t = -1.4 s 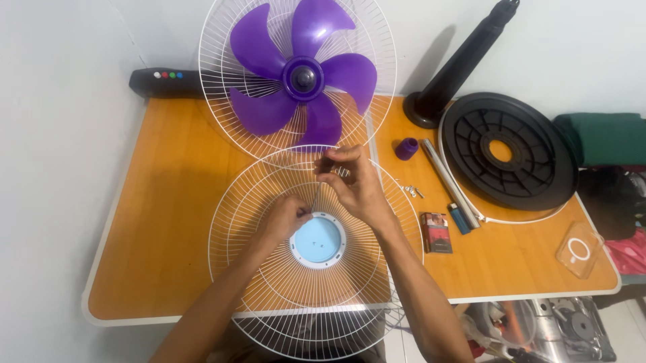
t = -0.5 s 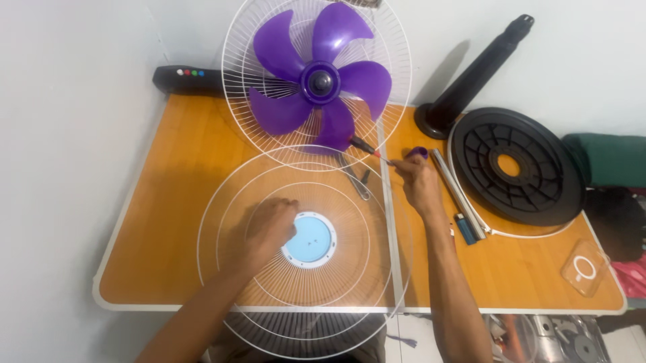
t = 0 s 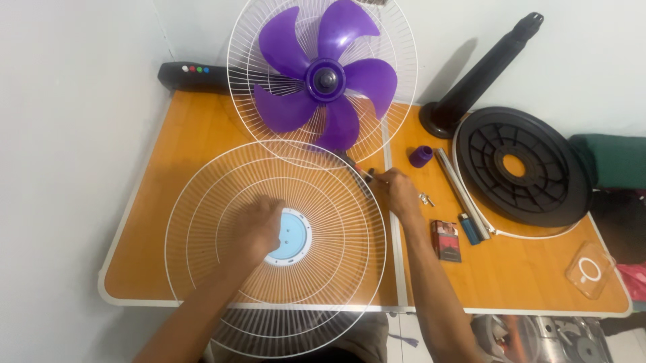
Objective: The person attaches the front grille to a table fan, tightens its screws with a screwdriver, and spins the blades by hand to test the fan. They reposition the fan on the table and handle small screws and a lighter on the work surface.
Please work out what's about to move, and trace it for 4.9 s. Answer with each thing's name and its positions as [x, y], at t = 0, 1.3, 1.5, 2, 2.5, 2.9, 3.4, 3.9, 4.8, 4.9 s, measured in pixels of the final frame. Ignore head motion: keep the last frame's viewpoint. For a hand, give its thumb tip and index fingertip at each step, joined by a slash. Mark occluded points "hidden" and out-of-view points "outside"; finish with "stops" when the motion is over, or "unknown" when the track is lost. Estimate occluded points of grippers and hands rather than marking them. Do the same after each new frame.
screwdriver with black and red handle: [365, 175] [350, 178] [350, 178] [348, 175] [361, 174] [403, 119] [343, 147] [336, 153] [306, 167] [306, 168]
left hand: [271, 236]/[279, 207] [405, 175]/[405, 175] [396, 171]/[397, 170] [316, 179]/[315, 176] [287, 225]/[285, 220] [290, 223]/[290, 218] [284, 200]/[284, 199] [286, 206]/[287, 202] stops
right hand: [376, 180]/[376, 175] [433, 193]/[432, 191] [423, 189]/[420, 185] [390, 184]/[387, 177] [378, 183]/[377, 177] [414, 153]/[411, 145] [323, 169]/[322, 159] [315, 172]/[317, 166] [298, 183]/[295, 179] [298, 184]/[295, 179]

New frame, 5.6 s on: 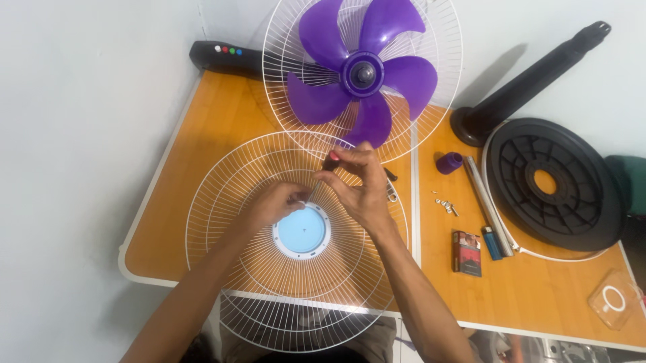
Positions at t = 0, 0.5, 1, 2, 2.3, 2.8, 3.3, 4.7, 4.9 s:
screwdriver with black and red handle: [324, 174] [318, 170] [320, 164] [322, 168] [321, 169] [320, 171] [363, 150] [356, 186] [354, 185]
small metal screw: [304, 230] [304, 230] [304, 230] [304, 230] [304, 230] [304, 230] [304, 230] [289, 207] [287, 208]
left hand: [305, 208]/[309, 195] [306, 207]/[308, 198] [304, 203]/[307, 195] [304, 202]/[307, 195] [304, 201]/[307, 195] [304, 202]/[307, 194] [298, 212]/[301, 202] [289, 211]/[292, 204] [286, 211]/[289, 207]
right hand: [319, 173]/[336, 150] [322, 170]/[326, 154] [320, 168]/[328, 151] [321, 171]/[333, 151] [324, 171]/[332, 153] [325, 172]/[330, 154] [355, 147]/[368, 111] [350, 164]/[354, 132] [346, 165]/[350, 135]

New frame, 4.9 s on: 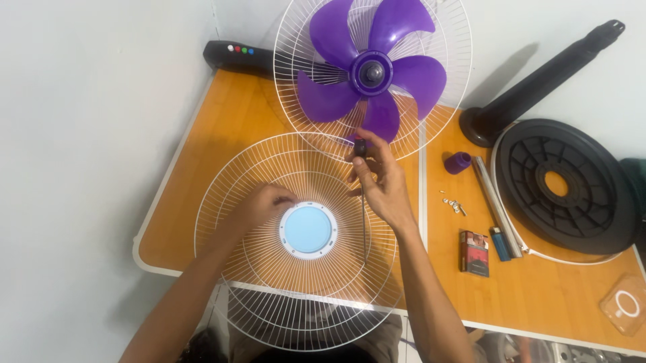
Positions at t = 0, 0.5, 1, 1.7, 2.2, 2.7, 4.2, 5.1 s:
screwdriver with black and red handle: [362, 182] [361, 182] [356, 176] [330, 165] [325, 166] [311, 171] stops
right hand: [355, 161]/[359, 131] [353, 164]/[357, 134] [354, 160]/[361, 132] [331, 161]/[343, 137] [324, 165]/[337, 140] [309, 170]/[321, 152] [308, 177]/[308, 159] [305, 172]/[312, 155]

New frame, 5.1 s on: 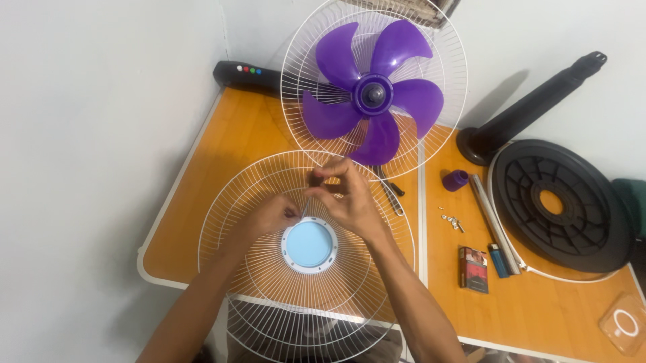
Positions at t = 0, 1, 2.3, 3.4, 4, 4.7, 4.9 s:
white front fan grille with light blue hub: [309, 245] [308, 245] [309, 248] [308, 246] [307, 248] [355, 137] [373, 105]
screwdriver with black and red handle: [312, 189] [312, 190] [432, 175] [406, 205] stops
left hand: [297, 223]/[299, 220] [298, 221]/[299, 219] [343, 221]/[346, 214] [229, 186]/[231, 171] [218, 192]/[225, 176] [242, 112]/[230, 101] [284, 89]/[258, 79]
right hand: [310, 188]/[317, 172] [309, 189]/[313, 167] [425, 186]/[427, 176] [403, 232]/[395, 210] [382, 239]/[390, 214] [432, 173]/[436, 160] [439, 147]/[451, 146]

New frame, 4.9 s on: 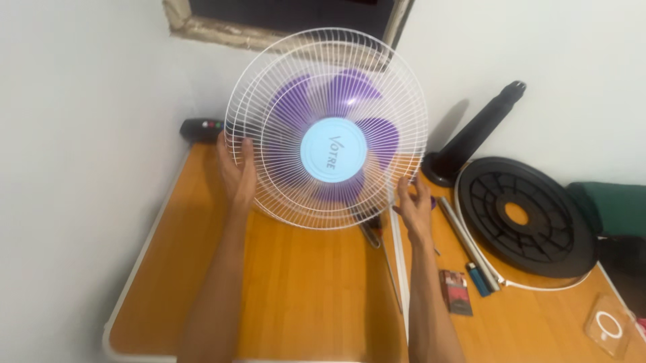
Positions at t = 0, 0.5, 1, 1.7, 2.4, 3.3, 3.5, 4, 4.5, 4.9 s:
white front fan grille with light blue hub: [333, 147] [336, 132] stops
white plastic grille rim ring: [526, 287] [526, 287] [526, 287] [526, 287] [491, 292] [590, 199] [569, 169] [358, 117] [353, 148] [336, 142]
left hand: [248, 141]/[223, 133] [263, 126]/[238, 123] [257, 140]/[240, 133] [445, 210]/[445, 206] [447, 205]/[445, 200] [500, 173]/[496, 161] [464, 153]/[457, 136] [248, 149]/[240, 132] [253, 116]/[257, 97] [278, 69]/[284, 57]
right hand: [402, 178]/[414, 175] [395, 166]/[412, 164] [392, 170]/[413, 164] [512, 240]/[513, 240] [559, 289]/[571, 294] [596, 280]/[608, 283] [572, 260]/[584, 260] [420, 218]/[440, 204] [418, 225]/[414, 215] [406, 209]/[405, 201]

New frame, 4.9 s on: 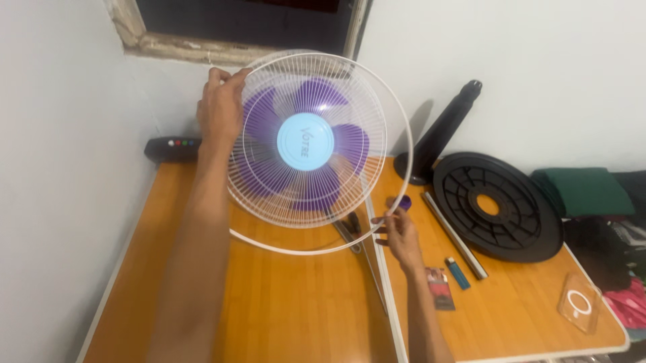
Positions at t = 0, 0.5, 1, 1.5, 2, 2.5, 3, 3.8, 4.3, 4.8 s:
white front fan grille with light blue hub: [305, 141] [305, 141] [303, 143] [298, 156] [295, 160] [297, 160] [304, 155] [301, 148] [308, 185] [304, 209]
white plastic grille rim ring: [308, 153] [296, 133] [296, 137] [296, 149] [292, 157] [290, 162] [300, 139] [296, 137] [298, 192] [299, 232]
fan body with purple blades and rear grille: [302, 145] [302, 145] [302, 145] [302, 145] [302, 145] [302, 145] [302, 145] [299, 144] [294, 199] [296, 232]
left hand: [242, 85]/[248, 73] [264, 56]/[270, 48] [262, 54]/[266, 49] [258, 60]/[264, 57] [213, 149]/[196, 134] [197, 181]/[201, 177] [203, 162]/[203, 156] [198, 142]/[211, 146] [174, 167]/[192, 180] [200, 174]/[178, 208]
right hand: [384, 214]/[383, 206] [363, 204]/[376, 186] [374, 189]/[377, 184] [370, 198]/[375, 188] [372, 203]/[372, 194] [370, 199]/[371, 193] [380, 192]/[379, 187] [373, 191]/[370, 179] [398, 254]/[396, 240] [418, 279]/[416, 265]

